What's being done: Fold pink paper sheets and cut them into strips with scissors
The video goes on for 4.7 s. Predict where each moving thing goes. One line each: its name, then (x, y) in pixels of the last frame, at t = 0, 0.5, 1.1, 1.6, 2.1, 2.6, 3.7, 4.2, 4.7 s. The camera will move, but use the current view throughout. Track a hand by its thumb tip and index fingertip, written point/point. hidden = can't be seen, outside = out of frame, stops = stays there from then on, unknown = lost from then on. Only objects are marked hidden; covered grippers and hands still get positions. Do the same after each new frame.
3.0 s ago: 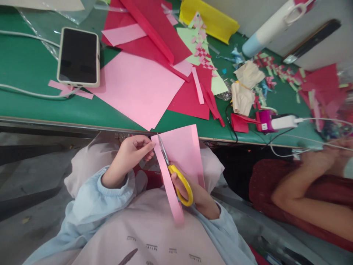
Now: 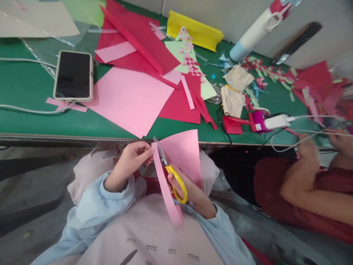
scissors with yellow and red handles: (167, 169) (180, 167) (193, 165) (198, 170) (202, 175) (220, 164) (167, 88) (171, 86) (171, 86)
pink paper sheet with folded edge: (184, 158) (191, 157) (191, 157) (191, 157) (191, 158) (171, 146) (122, 117) stops
long pink paper strip: (164, 185) (170, 181) (179, 93) (181, 104) (181, 104) (181, 104) (181, 104) (178, 104) (178, 105)
left hand: (156, 149)/(152, 155) (156, 141)/(152, 147) (137, 77)/(131, 80) (125, 93)/(120, 93) (173, 163)/(169, 165) (154, 140)/(147, 146) (95, 106)/(91, 109) stops
right hand: (166, 172)/(167, 176) (176, 173)/(173, 173) (187, 167)/(180, 173) (192, 167)/(182, 174) (199, 172)/(179, 171) (203, 163)/(196, 152) (169, 92)/(166, 87) (190, 116)/(188, 110) (190, 117)/(189, 110)

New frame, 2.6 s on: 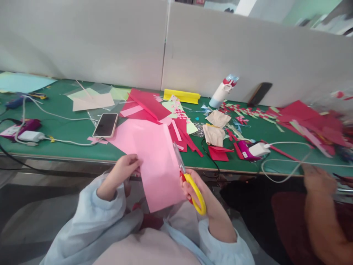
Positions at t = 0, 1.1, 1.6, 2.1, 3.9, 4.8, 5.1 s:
scissors with yellow and red handles: (184, 174) (159, 128) stops
pink paper sheet with folded edge: (159, 167) (129, 148) (129, 149) (129, 149) hidden (146, 150) (146, 150)
long pink paper strip: (160, 137) (160, 137) (159, 137) (160, 138) (150, 112) (152, 127) (148, 126)
left hand: (146, 161)/(141, 166) (114, 141)/(111, 142) stops
right hand: (182, 181)/(181, 174) (164, 131)/(162, 127) (179, 147)/(178, 142) (180, 148)/(179, 142) (184, 125)/(185, 127) (171, 139)/(171, 138) (184, 140)/(184, 139)

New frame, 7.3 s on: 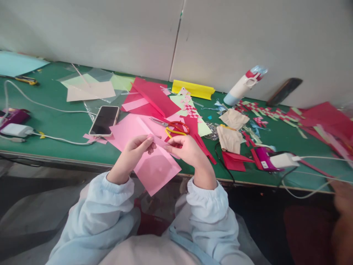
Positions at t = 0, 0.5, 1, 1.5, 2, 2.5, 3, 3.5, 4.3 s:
long pink paper strip: (160, 143) (160, 143) (157, 142) (153, 138) (154, 138) (154, 135) (158, 136) stops
left hand: (153, 137)/(155, 147) (154, 139)/(155, 143) (149, 137)/(148, 144) (140, 134)/(140, 138) (139, 133)/(139, 137) (136, 133)/(136, 131) (138, 136)/(139, 137) (142, 136)/(141, 134) (145, 138)/(142, 141)
right hand: (162, 147)/(165, 149) (164, 149)/(166, 152) (167, 148)/(168, 150) (174, 145)/(174, 146) (172, 142)/(173, 147) (176, 138)/(176, 137) (186, 134)/(182, 132) (184, 133)/(185, 130) (184, 133)/(186, 131)

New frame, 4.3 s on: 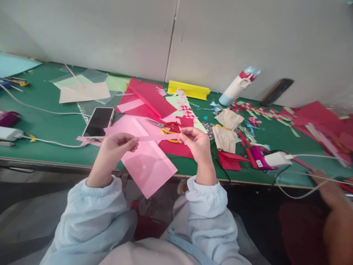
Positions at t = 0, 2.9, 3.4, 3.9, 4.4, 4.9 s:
long pink paper strip: (154, 138) (183, 129) stops
right hand: (179, 134)/(181, 131) (183, 140)/(186, 139) (186, 141)/(188, 138) (162, 148)/(167, 153) (172, 151)/(169, 152) (177, 151)/(171, 153)

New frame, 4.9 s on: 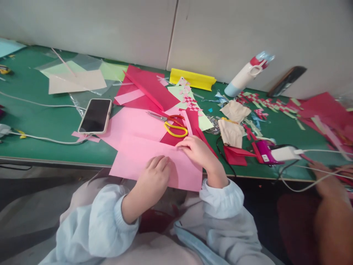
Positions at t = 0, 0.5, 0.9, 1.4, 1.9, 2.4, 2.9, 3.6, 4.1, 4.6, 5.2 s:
pink paper sheet with folded edge: (156, 156) (159, 149) (159, 147) (160, 148) (157, 148) (156, 148) (157, 144) stops
left hand: (167, 173)/(173, 163) (174, 189)/(180, 185) (171, 191)/(179, 182) (164, 187)/(167, 192) (150, 187)/(154, 193) (143, 182)/(150, 166) (148, 175)/(148, 156) (144, 173)/(140, 154) (141, 172)/(135, 153) (142, 174)/(134, 156) (141, 175)/(133, 158)
right hand: (181, 147)/(175, 149) (182, 135)/(175, 134) (182, 132)/(176, 126) (187, 167)/(183, 163) (159, 170)/(159, 161) (160, 165)/(159, 164) (163, 156)/(162, 159) (155, 154)/(156, 159) (149, 157)/(157, 160) (148, 156)/(158, 160) (132, 154)/(139, 157)

